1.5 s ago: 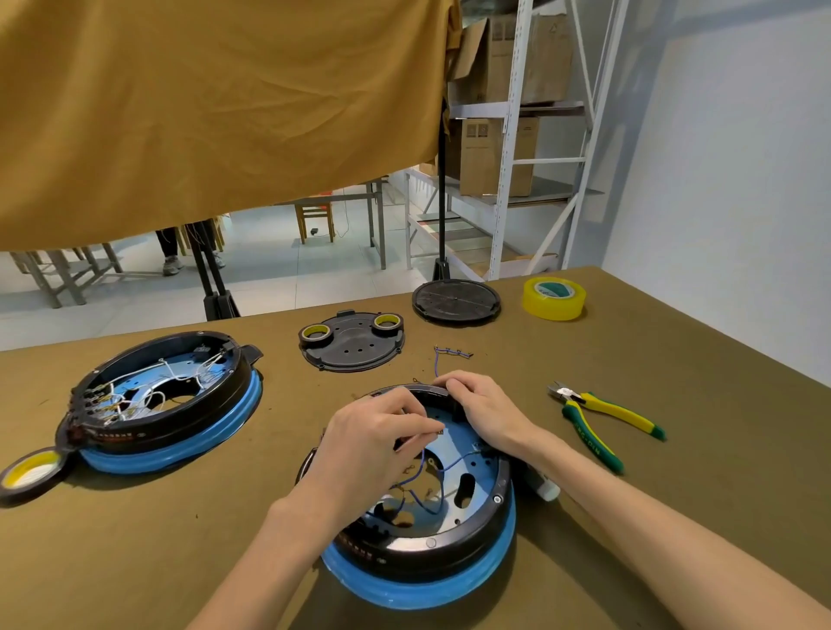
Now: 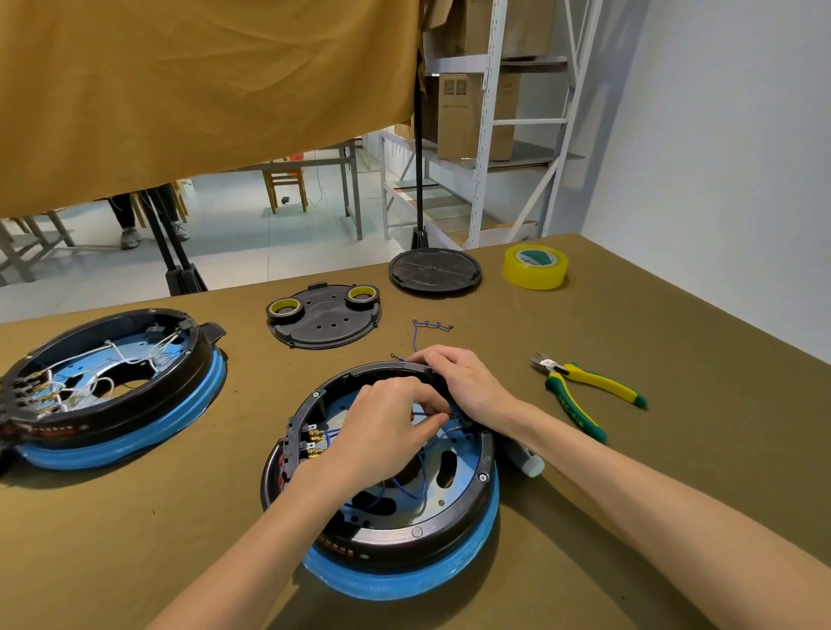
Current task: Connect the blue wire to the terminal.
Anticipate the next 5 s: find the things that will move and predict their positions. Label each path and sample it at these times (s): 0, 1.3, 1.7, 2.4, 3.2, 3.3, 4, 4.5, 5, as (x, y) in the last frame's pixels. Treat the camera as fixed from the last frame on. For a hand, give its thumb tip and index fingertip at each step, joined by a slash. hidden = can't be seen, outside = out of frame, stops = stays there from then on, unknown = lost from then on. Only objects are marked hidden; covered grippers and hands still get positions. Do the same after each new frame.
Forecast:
yellow and green cutting pliers: (580, 388) (580, 388) (580, 388) (566, 375) (497, 365) (498, 361) (516, 360) (523, 361) (525, 361)
short blue wire: (421, 418) (424, 422) (425, 420) (414, 445) (405, 422) stops
left hand: (446, 409)/(454, 405) (443, 415)/(452, 413) (442, 411)/(448, 411) (439, 382)/(447, 381) (432, 335)/(442, 330) (433, 335)/(443, 329) stops
right hand: (429, 350)/(407, 362) (431, 350)/(406, 364) (431, 351)/(409, 366) (548, 379)/(587, 372) (474, 384)/(479, 353) (475, 383)/(480, 349) (483, 385)/(493, 349) stops

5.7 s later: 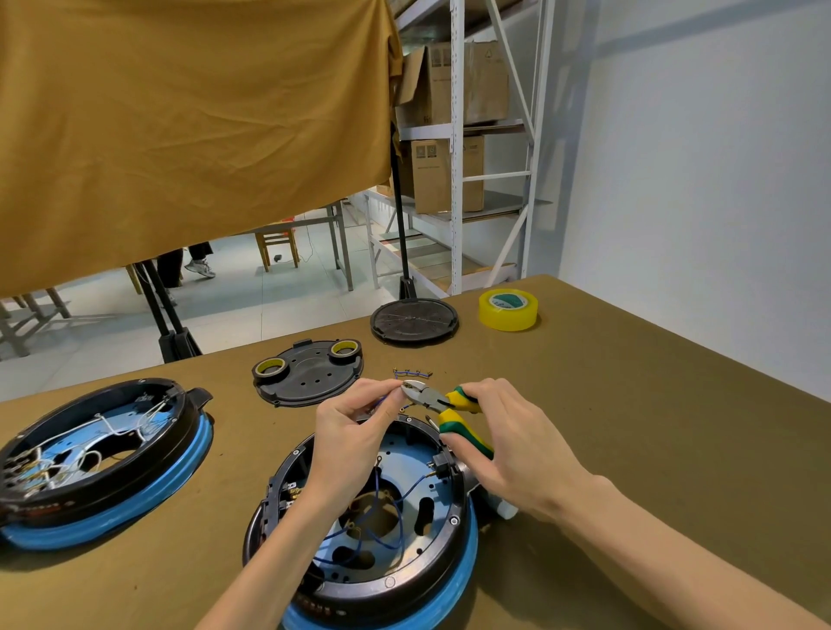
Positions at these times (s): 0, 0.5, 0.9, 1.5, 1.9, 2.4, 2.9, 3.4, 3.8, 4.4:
yellow and green cutting pliers: (447, 409) (446, 413) (488, 404) (511, 425) stops
short blue wire: (377, 470) (376, 469) (376, 486) (400, 470) (397, 472) (398, 473) (402, 472) (383, 474) stops
short blue wire: (393, 409) (393, 409) (393, 409) (393, 409) (393, 409) (393, 409) (393, 409) (393, 409) (393, 402) (367, 413)
left hand: (402, 390)/(411, 379) (399, 390)/(409, 381) (405, 432)/(415, 434) (417, 457)/(428, 456) (421, 459)/(430, 456) (423, 460)/(429, 460) (425, 462)/(435, 458) (349, 439)/(352, 409) (340, 436)/(346, 408) (357, 423)/(362, 392)
right hand: (443, 435)/(457, 392) (442, 437)/(453, 395) (479, 414)/(497, 393) (454, 398)/(449, 401) (438, 411)/(418, 415) (438, 411)/(421, 424) (438, 413)/(423, 425) (422, 390)/(409, 391) (414, 402)/(406, 407) (377, 417)/(377, 401)

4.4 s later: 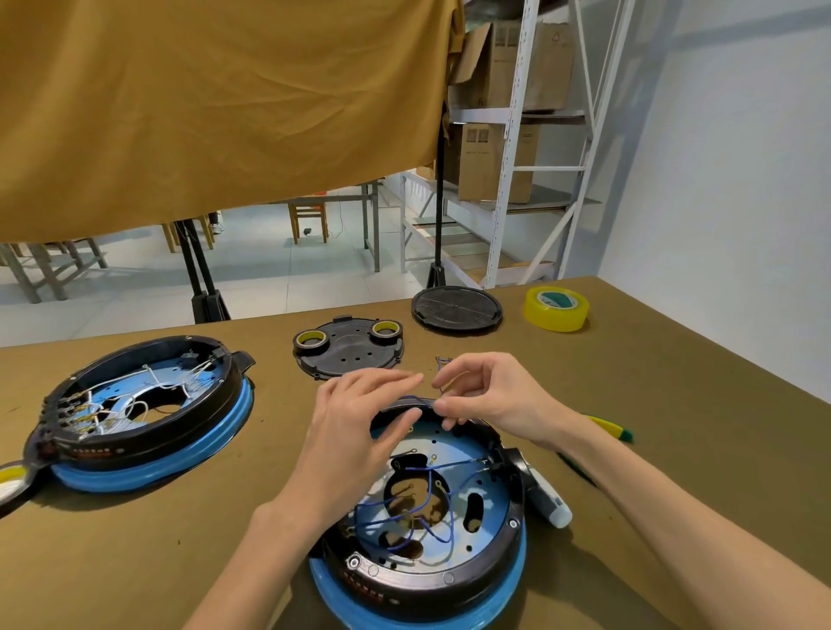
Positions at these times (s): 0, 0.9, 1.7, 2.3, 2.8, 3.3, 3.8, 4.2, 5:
short blue wire: (431, 400) (436, 410) (436, 447) (457, 464) (459, 464) (465, 463) (464, 462) (425, 471) (433, 467)
left hand: (417, 410)/(423, 378) (427, 416)/(439, 405) (459, 443)/(463, 441) (477, 449)/(480, 454) (481, 451)/(482, 457) (483, 459)/(485, 462) (484, 457)/(485, 455) (384, 453)/(400, 445) (416, 476)/(413, 440)
right hand: (435, 405)/(435, 389) (455, 398)/(451, 388) (483, 388)/(464, 403) (489, 399)/(466, 415) (487, 399)/(466, 416) (485, 398)/(466, 409) (485, 400)/(466, 412) (426, 463)/(429, 466) (447, 504)/(431, 458)

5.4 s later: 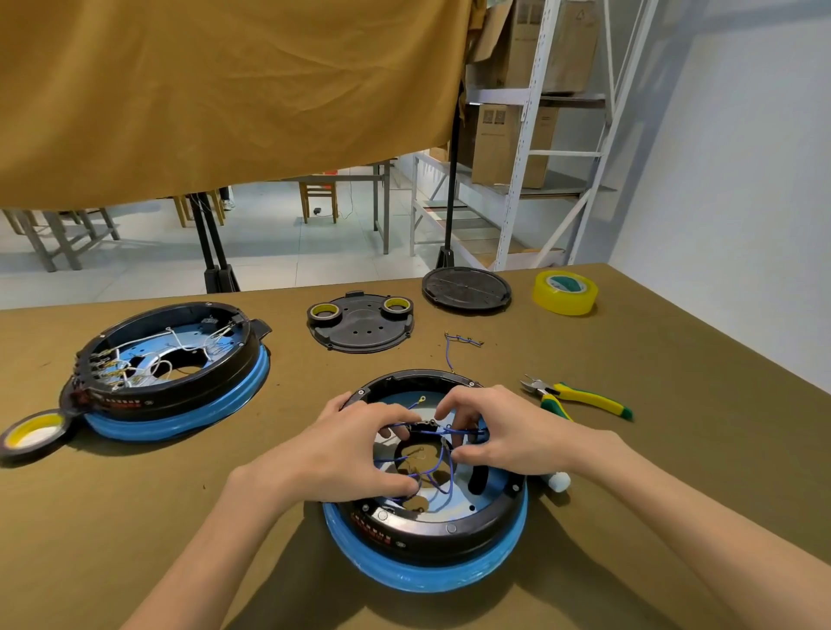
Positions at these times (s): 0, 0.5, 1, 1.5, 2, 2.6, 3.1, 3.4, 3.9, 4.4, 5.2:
short blue wire: (438, 433) (438, 434) (440, 432) (461, 415) stops
short blue wire: (441, 429) (442, 430) (444, 428) (469, 414) stops
blue jumper wire with several terminals: (454, 340) (454, 340) (454, 340) (454, 340) (437, 337) (416, 337) (424, 352) (420, 364) (413, 367) (422, 369) (424, 383)
left hand: (426, 471)/(425, 407) (419, 448)/(424, 405) (435, 458)/(426, 407) (428, 406)/(427, 388) (382, 387)/(399, 374) (341, 316)/(386, 333) (398, 368)/(405, 357) (400, 378)/(410, 365) (415, 386)/(403, 340) (413, 384)/(415, 343) (420, 398)/(419, 356)
right hand: (446, 452)/(434, 416) (440, 446)/(426, 414) (441, 444)/(437, 429) (466, 332)/(461, 341) (441, 345)/(447, 348) (442, 351)/(441, 363) (444, 363)/(441, 361) (428, 353)/(419, 370) (426, 351)/(415, 363) (434, 353)/(422, 366) (426, 375)/(413, 387)

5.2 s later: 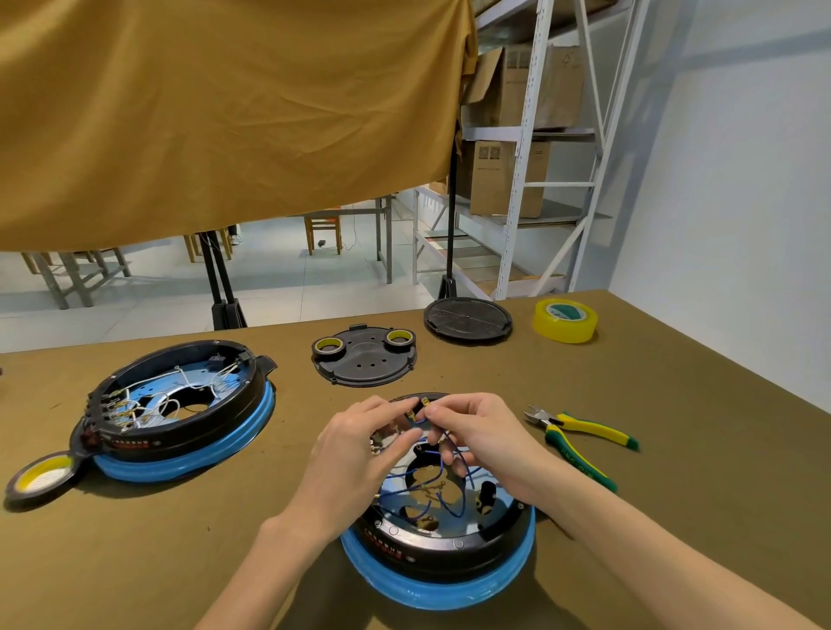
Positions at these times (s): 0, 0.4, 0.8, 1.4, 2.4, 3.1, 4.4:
round black and blue housing: (436, 501) (436, 501) (441, 504) (443, 502) (444, 506) (457, 513) (446, 515)
blue jumper wire with several terminals: (426, 418) (411, 436) (395, 452) (394, 455) (393, 462) stops
left hand: (422, 434)/(420, 391) (358, 428)/(370, 412) (360, 429)/(377, 412) (359, 428)/(368, 410) (355, 437)/(375, 432) (368, 452)/(368, 429) (367, 450)/(369, 422)
right hand: (427, 409)/(415, 422) (406, 422)/(409, 440) (388, 438)/(398, 449) (387, 438)/(400, 449) (378, 441)/(380, 441) (387, 446)/(389, 447) (385, 438)/(386, 442)

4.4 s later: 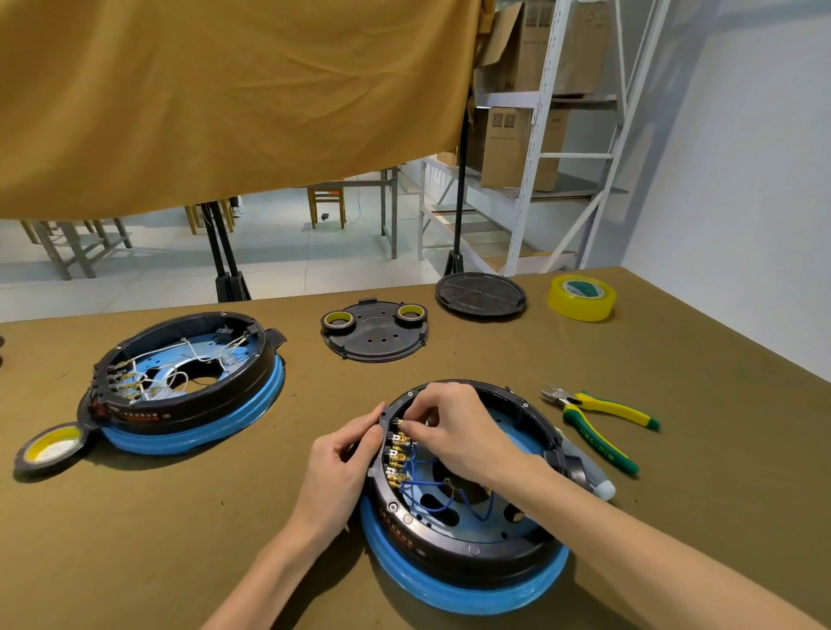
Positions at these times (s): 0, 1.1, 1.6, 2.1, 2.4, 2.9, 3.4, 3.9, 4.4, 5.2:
left hand: (384, 428)/(385, 398) (367, 428)/(380, 419) (363, 430)/(375, 417) (369, 435)/(380, 417) (373, 436)/(381, 414) (372, 434)/(384, 415) (373, 436)/(383, 415) (375, 437)/(384, 415) (374, 435)/(386, 417) (380, 438)/(391, 418)
right hand: (401, 415)/(402, 419) (401, 434)/(400, 434) (395, 432)/(396, 436) (395, 434)/(400, 438) (399, 429)/(402, 433) (401, 455)/(403, 449) (413, 448)/(412, 448) (410, 444)/(409, 447) (410, 444)/(411, 447) (400, 443)/(404, 449)

